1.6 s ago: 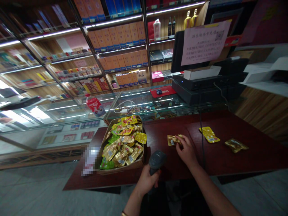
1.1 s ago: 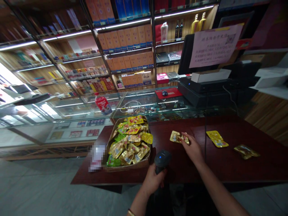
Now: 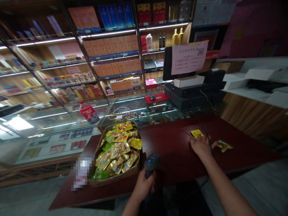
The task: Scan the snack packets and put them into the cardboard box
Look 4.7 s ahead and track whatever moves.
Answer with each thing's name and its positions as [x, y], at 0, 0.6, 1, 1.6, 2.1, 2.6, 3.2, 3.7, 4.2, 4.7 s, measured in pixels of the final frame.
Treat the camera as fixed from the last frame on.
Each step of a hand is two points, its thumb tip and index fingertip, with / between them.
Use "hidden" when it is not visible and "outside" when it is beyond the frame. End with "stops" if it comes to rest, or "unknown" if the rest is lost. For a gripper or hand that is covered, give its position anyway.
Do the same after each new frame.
yellow snack packet: [197, 135] [168, 146] [170, 145] [162, 153] [170, 144] [170, 143] [170, 144] [145, 136] [121, 137] [121, 137]
right hand: [192, 139]/[200, 135] [172, 148]/[170, 140] [174, 144]/[173, 142] [164, 154]/[162, 145] [170, 145]/[170, 142] [170, 145]/[170, 143] [170, 146]/[170, 143] [145, 136]/[146, 134] [159, 137]/[158, 133] [178, 152]/[175, 148]

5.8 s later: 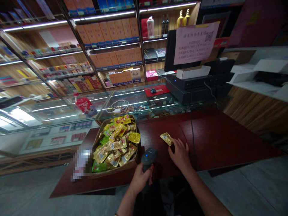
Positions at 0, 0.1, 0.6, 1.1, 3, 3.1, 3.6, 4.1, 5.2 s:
black handheld barcode scanner: [148, 158] [148, 157] [148, 157] [149, 159] [171, 163] [181, 157] [182, 145] stops
left hand: [155, 166]/[153, 169] [155, 166]/[153, 169] [154, 165]/[152, 167] [155, 166]/[152, 170] [173, 185]/[175, 169] [157, 177]/[163, 179] [134, 156]/[132, 146] [114, 155]/[110, 144] [150, 148]/[151, 144]
right hand: [171, 147]/[171, 139] [170, 147]/[169, 141] [166, 147]/[164, 142] [169, 149]/[166, 141] [170, 177]/[169, 166] [181, 172]/[178, 164] [180, 154]/[178, 152] [179, 155]/[177, 154] [181, 154]/[178, 152]

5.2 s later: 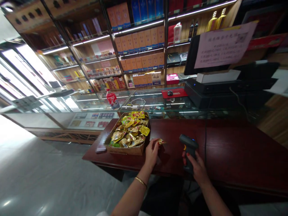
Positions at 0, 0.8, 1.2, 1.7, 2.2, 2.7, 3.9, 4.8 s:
black handheld barcode scanner: [189, 146] [187, 147] [188, 150] [189, 164] [185, 166] [188, 167] hidden hidden
yellow snack packet: [130, 124] [130, 124] [130, 124] [130, 124] [130, 124] [130, 124] [130, 124] [146, 124]
gold snack packet: [160, 142] [161, 138] [158, 139] [159, 141] [158, 141] [159, 141] [196, 125] [196, 125]
left hand: [158, 141]/[159, 139] [161, 143]/[157, 137] [158, 140]/[154, 136] [157, 139]/[155, 136] [156, 140]/[154, 135] [156, 139]/[153, 135] [176, 130]/[176, 125] [144, 130]/[145, 123]
right hand: [187, 153]/[185, 152] [183, 155]/[183, 154] [184, 158]/[182, 156] [187, 174]/[188, 169] [183, 176]/[183, 170] [187, 177]/[187, 170] unknown

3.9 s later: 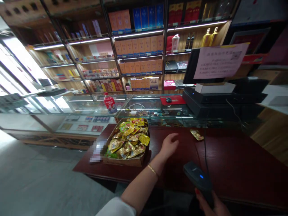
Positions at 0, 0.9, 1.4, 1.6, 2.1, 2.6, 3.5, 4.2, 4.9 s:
black handheld barcode scanner: hidden hidden [196, 177] [192, 174] [186, 178] [190, 176] [188, 175] [182, 172] [196, 160]
yellow snack packet: [129, 131] [146, 134] [160, 147] [161, 147] [158, 146] [164, 151] [160, 147] [156, 144] [189, 131]
left hand: [177, 140]/[176, 134] [144, 141]/[145, 133] [163, 151]/[156, 139] [163, 152]/[161, 144] [157, 149]/[158, 144] [166, 158]/[165, 147] unknown

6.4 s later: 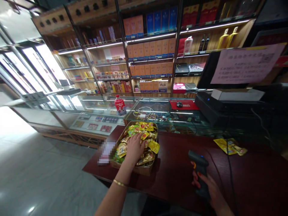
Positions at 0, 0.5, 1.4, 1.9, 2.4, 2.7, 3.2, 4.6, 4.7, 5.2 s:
black handheld barcode scanner: [199, 164] [197, 163] [195, 164] [198, 184] [212, 181] [220, 179] [217, 177] [211, 176] stops
yellow snack packet: [144, 136] [143, 133] [171, 153] [174, 153] [176, 154] [196, 150] [217, 144] stops
yellow snack packet: [146, 126] [146, 126] [146, 126] [146, 126] [146, 126] [146, 126] [146, 126] [183, 158] stops
left hand: [144, 141]/[144, 134] [145, 139]/[147, 134] [170, 149]/[168, 148] [174, 151]/[171, 151] [176, 153]/[174, 153] [194, 145]/[192, 144] [206, 142]/[206, 136] [182, 153]/[182, 152] stops
right hand: [197, 171]/[192, 165] [196, 171]/[192, 165] [195, 174]/[191, 170] [201, 198]/[199, 198] unknown

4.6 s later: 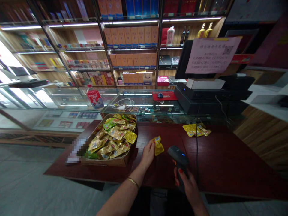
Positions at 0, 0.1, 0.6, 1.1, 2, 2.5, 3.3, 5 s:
yellow snack packet: [158, 146] [158, 146] [158, 146] [172, 138] [201, 131] stops
yellow snack packet: [130, 137] [130, 137] [130, 137] [130, 137] [131, 138] [131, 139] [152, 143] [160, 138]
left hand: [157, 141]/[158, 141] [157, 141]/[158, 140] [157, 142]/[159, 142] [170, 133]/[169, 135] [150, 130]/[155, 125] [126, 142]/[134, 136] [152, 140]/[151, 138] [164, 140]/[161, 138]
right hand: [179, 169]/[174, 169] [179, 169]/[174, 165] [180, 168]/[174, 165] [182, 169]/[176, 168] [181, 169]/[177, 167] [181, 170]/[177, 162] [178, 171]/[176, 166] [181, 168]/[176, 165]

